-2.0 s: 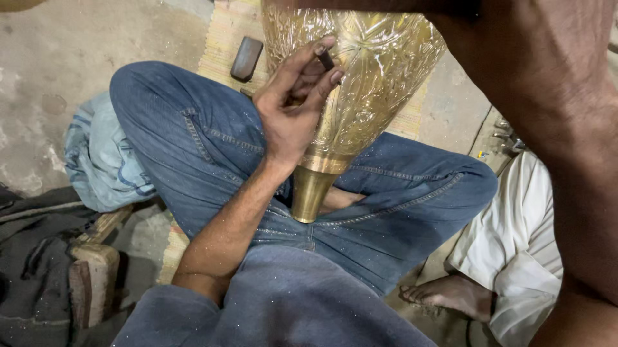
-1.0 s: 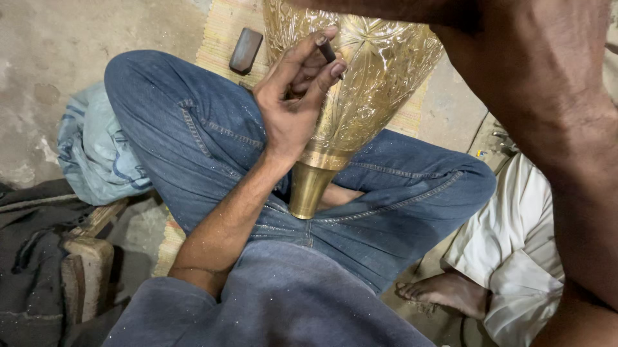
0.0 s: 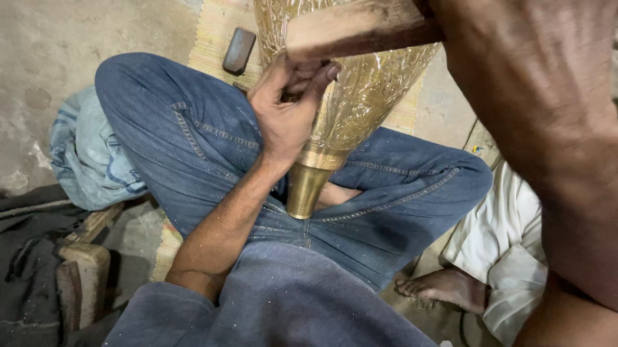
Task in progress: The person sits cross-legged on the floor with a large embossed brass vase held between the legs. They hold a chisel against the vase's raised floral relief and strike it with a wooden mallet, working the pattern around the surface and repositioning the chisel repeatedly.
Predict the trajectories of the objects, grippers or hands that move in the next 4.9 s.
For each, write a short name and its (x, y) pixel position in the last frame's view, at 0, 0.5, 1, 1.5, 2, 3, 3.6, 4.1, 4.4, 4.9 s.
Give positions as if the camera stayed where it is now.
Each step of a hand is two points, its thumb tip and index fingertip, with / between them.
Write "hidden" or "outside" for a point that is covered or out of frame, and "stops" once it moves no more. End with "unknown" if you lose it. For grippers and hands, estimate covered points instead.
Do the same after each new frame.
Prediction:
small metal chisel: (325, 63) (326, 61) (326, 59) (324, 56) (326, 57) (324, 66) (389, 36) (385, 48) stops
wooden mallet stick: (365, 29) (363, 26) (361, 23) (367, 22) (370, 24) (407, 21) (438, 25) (449, 40) (491, 60) (423, 52)
left hand: (330, 71)/(318, 49) (331, 70)/(321, 54) (333, 70)/(323, 55) (331, 68)/(321, 45) (331, 68)/(323, 48) (327, 80)/(321, 46) (377, 61)/(396, 28) (373, 64)/(397, 32) (373, 62)/(393, 34) (370, 65)/(382, 37)

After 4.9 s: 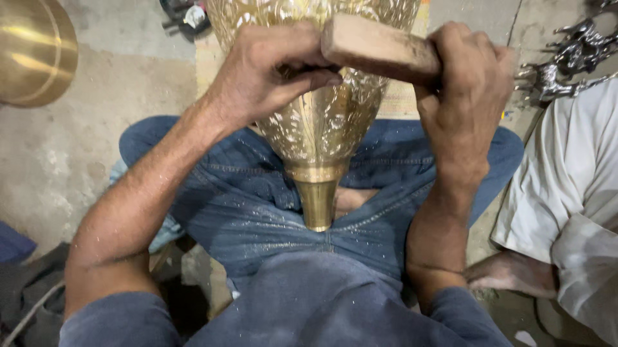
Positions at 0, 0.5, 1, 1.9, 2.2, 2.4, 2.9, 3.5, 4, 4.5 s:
small metal chisel: (341, 61) (339, 64) (343, 59) (339, 59) (338, 57) (339, 55) (341, 51) (341, 49) (338, 54) (344, 52)
wooden mallet stick: (386, 51) (386, 46) (444, 40) (418, 40) (414, 41) (512, 59) (461, 34) (421, 30) (390, 39) (396, 36)
left hand: (335, 80)/(335, 53) (331, 81)/(323, 59) (330, 76)/(341, 45) (331, 72)/(339, 42) (330, 74)/(339, 40) (331, 75)/(339, 44) (329, 71)/(339, 42) (333, 69)/(344, 39) (336, 72)/(337, 43) (338, 73)/(343, 43)
right hand: (426, 57)/(434, 48) (412, 66)/(430, 53) (420, 61)/(434, 57) (432, 59)/(450, 38) (423, 45)/(448, 39) (454, 49)/(508, 24) (428, 46)/(453, 29) (428, 58)/(448, 39) (420, 53)/(434, 49) (422, 42)/(438, 31)

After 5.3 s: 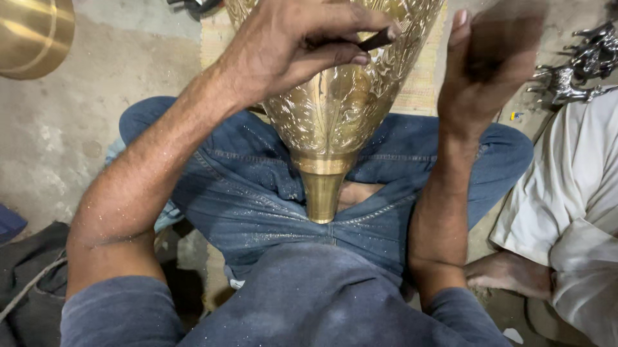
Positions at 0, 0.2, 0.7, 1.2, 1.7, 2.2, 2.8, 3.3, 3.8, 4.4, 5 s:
small metal chisel: (377, 40) (375, 40) (377, 41) (379, 42) (380, 42) (371, 30) (368, 27) (372, 25) (374, 24) (378, 25) (380, 27)
wooden mallet stick: (502, 34) (445, 31) (490, 38) (525, 34) (511, 31) (467, 22) (540, 40) (517, 32) (507, 33) (467, 19) (488, 33)
left hand: (356, 58)/(377, 26) (359, 62)/(381, 22) (357, 59)/(378, 26) (359, 60)/(380, 27) (362, 61)/(384, 29) (355, 52)/(384, 17) (345, 55)/(366, 20) (349, 47)/(368, 13) (351, 49)/(370, 16) (350, 51)/(376, 10) (354, 48)/(383, 9)
right hand: (461, 23)/(484, 14) (461, 23)/(479, 23) (440, 34)/(471, 24) (442, 28)/(461, 33) (443, 42)/(470, 37) (455, 46)/(487, 5) (487, 26)/(538, 6) (461, 36)/(478, 34) (454, 41)/(484, 25) (457, 28)/(517, 9) (454, 21)/(486, 13)

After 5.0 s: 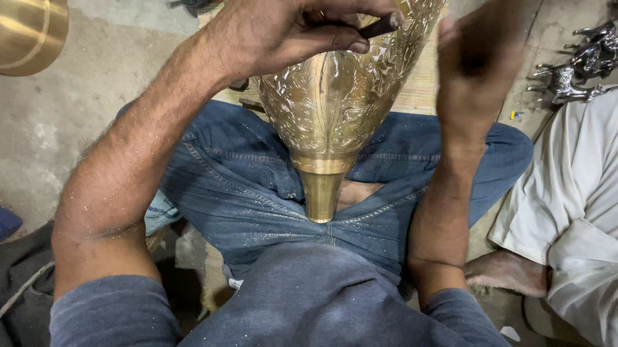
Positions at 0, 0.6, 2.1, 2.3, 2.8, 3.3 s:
small metal chisel: (379, 28) (380, 29) (379, 30) (375, 32) (307, 72) hidden
wooden mallet stick: (488, 34) (498, 32) (479, 28) (499, 42) (421, 63) (374, 39)
left hand: (353, 49)/(382, 10) (354, 47)/(382, 13) (353, 50)/(379, 19) (352, 52)/(365, 22) (320, 78)/(300, 54) (317, 78)/(288, 58)
right hand: (454, 22)/(486, 14) (464, 27)/(511, 5) (465, 50)/outside (464, 53)/(509, 14) (462, 96)/(468, 79) (500, 41)/(500, 34)

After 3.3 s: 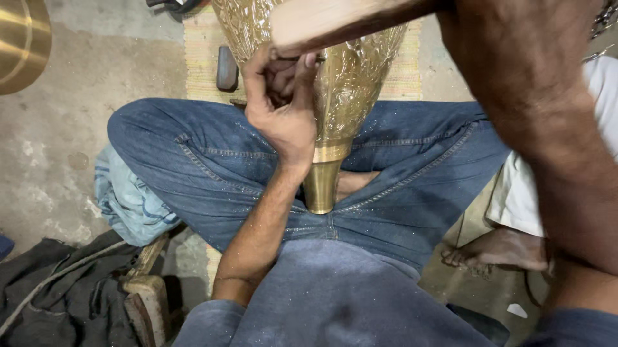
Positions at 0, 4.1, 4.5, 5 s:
wooden mallet stick: (357, 19) (281, 24) (283, 24) (306, 16)
left hand: (306, 62)/(276, 44) (312, 63)/(295, 44) stops
right hand: (476, 10)/(476, 2) (444, 30)/(446, 21) stops

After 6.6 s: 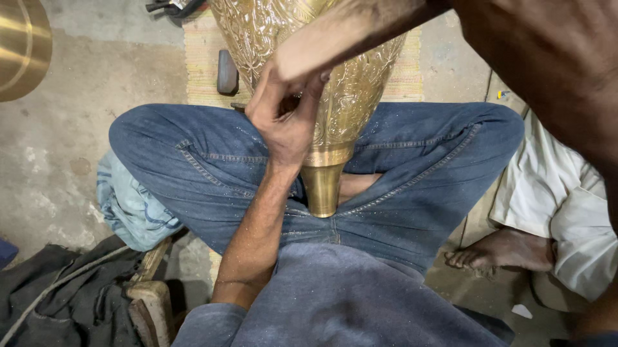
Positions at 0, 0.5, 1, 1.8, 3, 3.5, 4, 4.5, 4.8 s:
embossed brass vase: (335, 81) (335, 81) (335, 81) (335, 81) (315, 43) (312, 29) (307, 55) (304, 72) (314, 62)
small metal chisel: hidden (316, 65) (316, 62) (315, 58) (286, 167) (264, 163) hidden hidden hidden
wooden mallet stick: (362, 31) (355, 23) (357, 29) (360, 7) (370, 178) (370, 172) (380, 197) (390, 230) (390, 230)
left hand: (321, 73)/(309, 59) (323, 71)/(310, 52) (323, 72)/(309, 55) (320, 73)/(309, 47) (287, 174)/(291, 169) (272, 173)/(278, 165) (268, 161)/(283, 151) (266, 168)/(283, 159) (281, 179)/(294, 171)
right hand: (444, 30)/(450, 23) (446, 19)/(452, 13) (442, 21)/(449, 16) (428, 1)/outside (350, 187)/(345, 172) (343, 181)/(341, 168) (387, 227)/(398, 195) (350, 113)/(362, 82) (342, 101)/(322, 106)

